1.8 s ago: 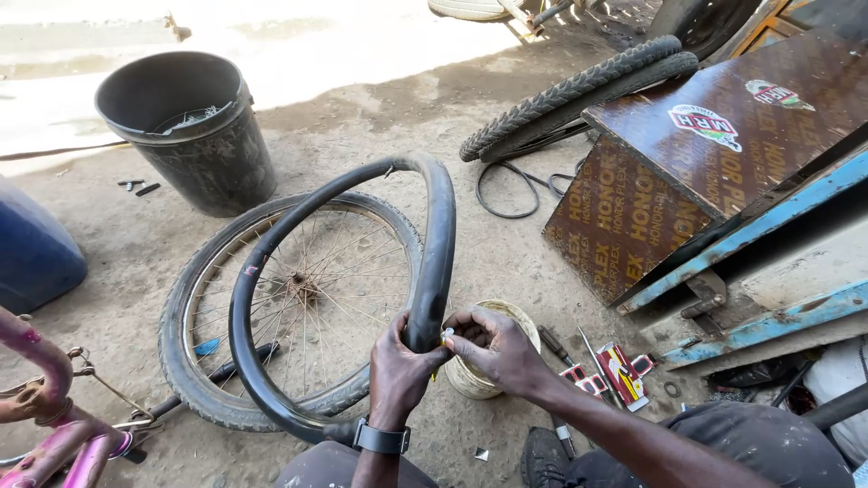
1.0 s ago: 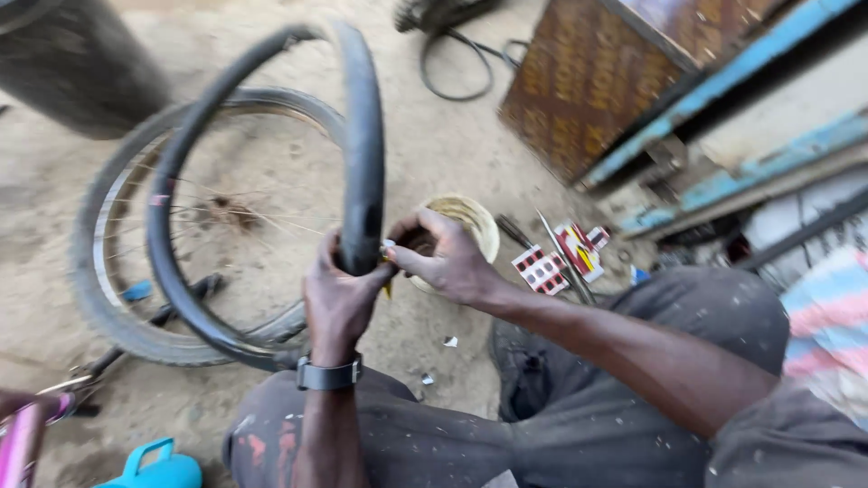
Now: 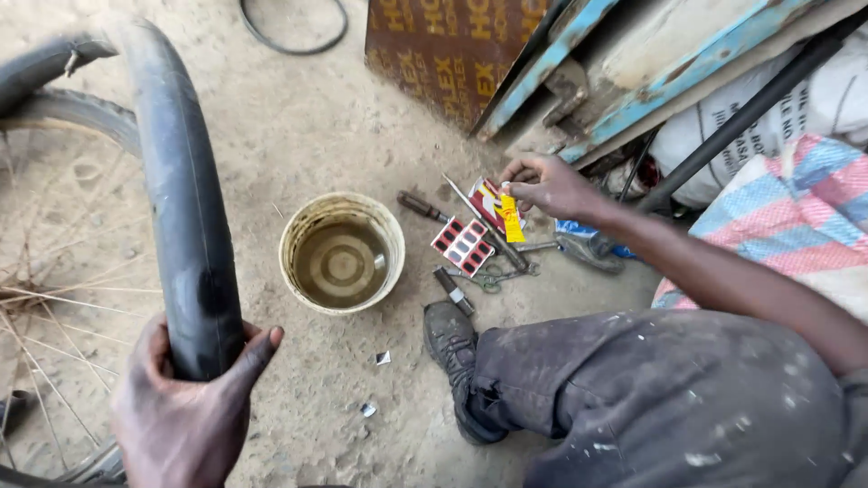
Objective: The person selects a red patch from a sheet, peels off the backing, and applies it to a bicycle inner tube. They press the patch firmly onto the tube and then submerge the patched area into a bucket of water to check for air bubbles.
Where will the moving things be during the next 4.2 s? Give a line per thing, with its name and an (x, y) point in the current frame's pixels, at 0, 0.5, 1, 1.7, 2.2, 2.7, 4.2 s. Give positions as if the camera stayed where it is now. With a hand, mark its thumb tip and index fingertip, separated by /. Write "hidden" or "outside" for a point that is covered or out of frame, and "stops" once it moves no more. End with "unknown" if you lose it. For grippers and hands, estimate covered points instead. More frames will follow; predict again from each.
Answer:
black bicycle inner tube: (187, 217) (176, 215) (156, 181) (138, 195) (144, 207) (151, 211) (189, 203)
yellow glue tube: (511, 218) (494, 294) stops
small foil strip with two patches: (508, 194) (508, 194) (513, 194) (232, 302) (217, 330) (235, 326) (455, 306)
sheet of red and black patches: (462, 245) (462, 245) (462, 245) hidden hidden hidden (412, 244)
left hand: (275, 339)/(234, 333) (282, 369)/(234, 353) (229, 355)/(187, 314) (209, 364)/(179, 320) (216, 377)/(189, 335) (221, 377)/(194, 335) (245, 356)/(217, 321)
right hand: (506, 192)/(505, 187) (531, 203)/(526, 198) (522, 177)/(524, 177) (272, 279)/(246, 250) (243, 323)/(243, 278) (257, 313)/(252, 270) (431, 234)/(423, 216)

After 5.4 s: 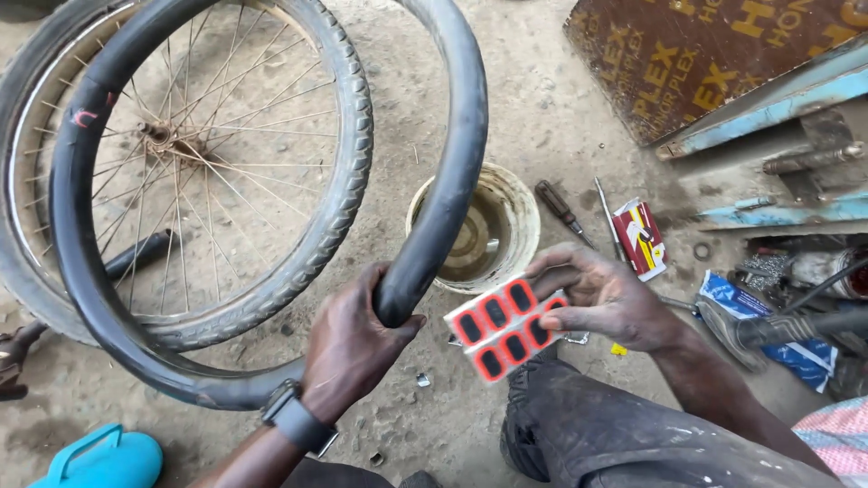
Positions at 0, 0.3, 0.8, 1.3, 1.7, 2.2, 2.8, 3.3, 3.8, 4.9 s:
black bicycle inner tube: (460, 169) (493, 178) (509, 180) (481, 197) stops
sheet of red and black patches: (505, 328) (543, 340) (557, 330) (485, 362) (461, 393) (446, 419) (451, 416) (441, 423) (442, 413) (422, 391)
left hand: (416, 325)/(400, 269) (451, 308)/(436, 253) (476, 294)/(432, 202) (518, 379)/(498, 290) (485, 380)/(475, 350) (475, 403)/(471, 392) (467, 375)/(465, 356) (466, 424)/(450, 404) (464, 396)/(447, 381) (434, 357)/(426, 347)
right hand: (550, 327)/(532, 272) (575, 340)/(563, 297) (603, 321)/(596, 300) (558, 359)/(530, 290) (529, 383)/(508, 348) (497, 412)/(497, 387) (487, 386)/(476, 378) (494, 420)/(475, 364) (498, 396)/(480, 357) (497, 388)/(475, 346)

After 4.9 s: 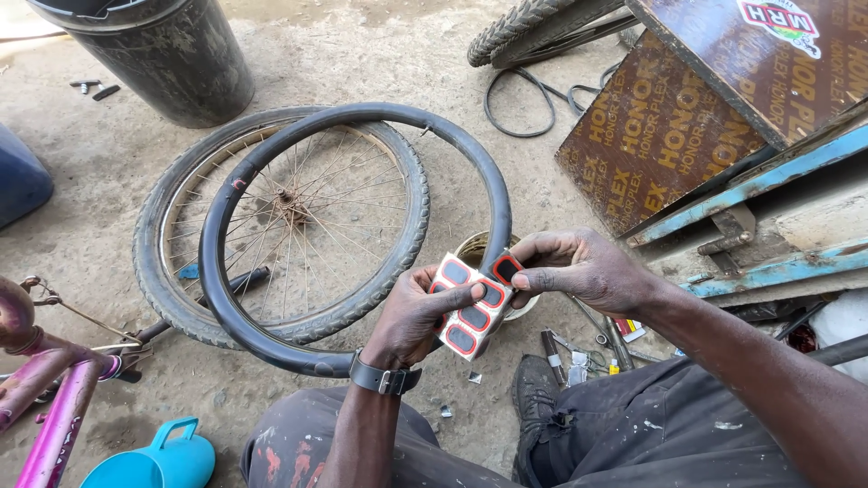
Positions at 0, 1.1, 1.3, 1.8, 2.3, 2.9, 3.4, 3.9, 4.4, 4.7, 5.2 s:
black bicycle inner tube: (500, 217) (511, 224) (514, 225) (521, 164) stops
sheet of red and black patches: (469, 306) (571, 276) (655, 316) hidden hidden hidden hidden hidden hidden hidden hidden
single red patch: (507, 270) (590, 262) (666, 288) (484, 253) (459, 201) (497, 174) (553, 147) (591, 122) (580, 112) (520, 193) (523, 194)
left hand: (476, 290)/(468, 292) (515, 276)/(500, 259) (519, 271)/(511, 255) (657, 359)/(660, 275) (523, 329)/(486, 193) (656, 289)/(631, 208) (620, 259)/(575, 217) (654, 193)/(601, 166) (557, 161)/(552, 136) (525, 203)/(503, 181) (529, 206)/(526, 199)
right hand: (518, 283)/(504, 270) (597, 270)/(601, 274) (683, 296)/(676, 293) (490, 267)/(485, 272) (476, 281)/(453, 257) (505, 191)/(483, 209) (554, 161)/(550, 171) (588, 136)/(579, 138) (579, 127)/(574, 116) (518, 198)/(509, 194) (541, 205)/(533, 198)

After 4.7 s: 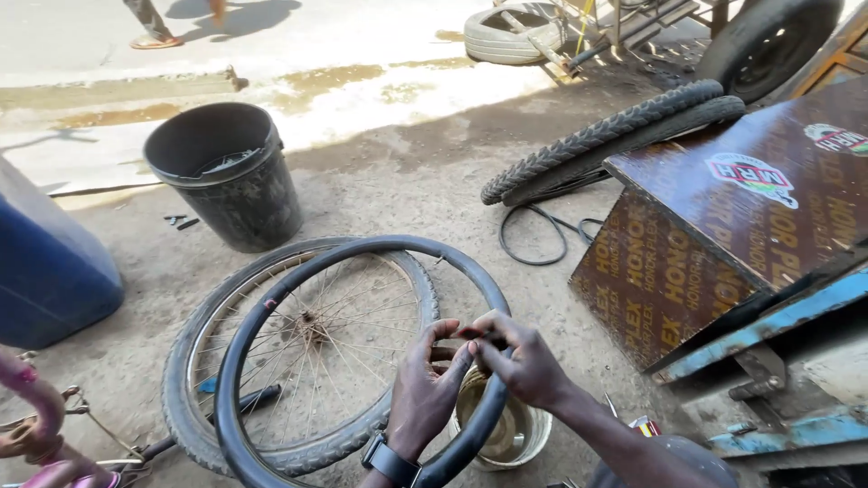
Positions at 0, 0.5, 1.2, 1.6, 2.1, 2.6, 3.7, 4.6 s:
single red patch: (473, 342) (471, 345) (482, 332) (459, 343) (460, 348) (464, 369) (465, 366) (457, 363)
left hand: (474, 353)/(461, 328) (476, 357)/(475, 349) (460, 358)/(462, 357) (453, 349)/(449, 350) (452, 353)/(449, 356) stops
right hand: (471, 346)/(464, 341) (488, 356)/(482, 348) (501, 334)/(496, 325) (477, 338)/(476, 337) (479, 344)/(472, 331) (472, 357)/(465, 338) (476, 358)/(480, 328) (459, 366)/(461, 349)

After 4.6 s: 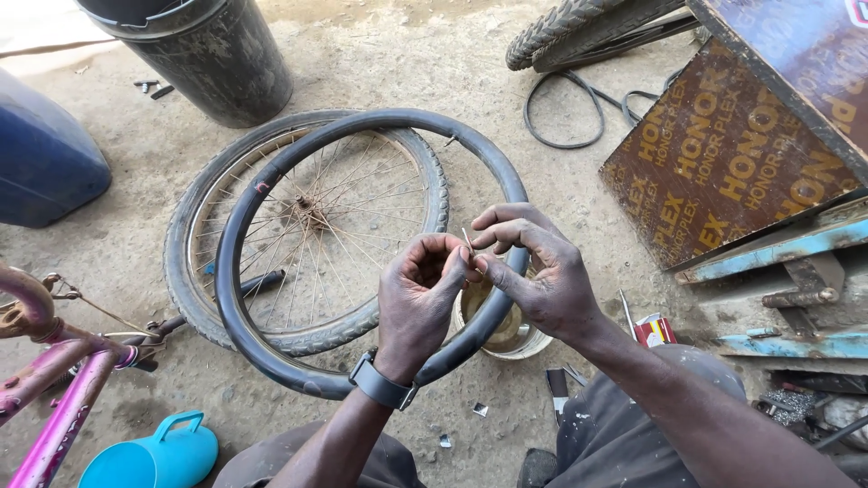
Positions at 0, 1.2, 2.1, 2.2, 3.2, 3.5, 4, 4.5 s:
single red patch: (472, 255) (474, 255) (477, 245) (477, 243) (532, 218) (579, 213) (596, 248) (505, 237)
silver foil patch backing: hidden hidden (470, 239) (466, 240) (458, 226) (564, 314) (552, 364) (542, 403)
left hand: (468, 249)/(470, 251) (465, 256)/(469, 256) (467, 246)/(471, 251) (461, 245)/(467, 252) (430, 233)/(441, 231) (550, 310)/(551, 310) (602, 381)/(602, 386) (533, 410)/(540, 402)
right hand: (474, 259)/(477, 239) (482, 246)/(480, 250) (489, 242)/(483, 244) (492, 242)/(483, 243) (559, 215)/(550, 209) (610, 211)/(602, 209) (624, 253)/(624, 240) (526, 235)/(522, 227)

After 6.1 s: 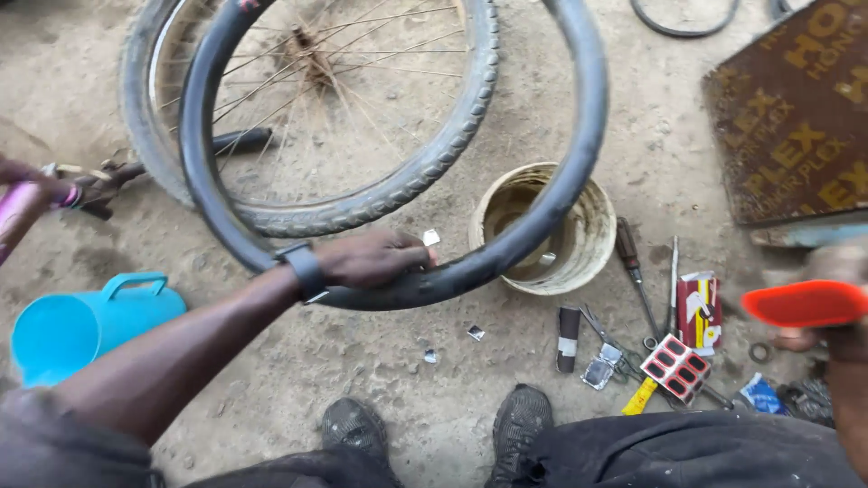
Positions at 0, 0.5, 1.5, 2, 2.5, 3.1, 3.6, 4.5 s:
black bicycle inner tube: (583, 142) (549, 142) (570, 217) (589, 189) (600, 183) (590, 158) (610, 135) (610, 138)
single red patch: (807, 304) (796, 395) (617, 415) (652, 411) (622, 407) (663, 312) (628, 227) (624, 218)
left hand: (430, 253)/(436, 275) (366, 280)/(398, 235) (341, 453)/(394, 389) (420, 475)/(491, 291) (450, 436)/(479, 313) (485, 406)/(489, 292) (513, 388)/(515, 294) (509, 386)/(511, 283)
right hand: (848, 321)/(811, 327) outside (649, 397)/(653, 386) (700, 386)/(688, 390) (663, 389)/(653, 389) (739, 329)/(729, 311) (690, 244)/(671, 216) (690, 228)/(668, 211)

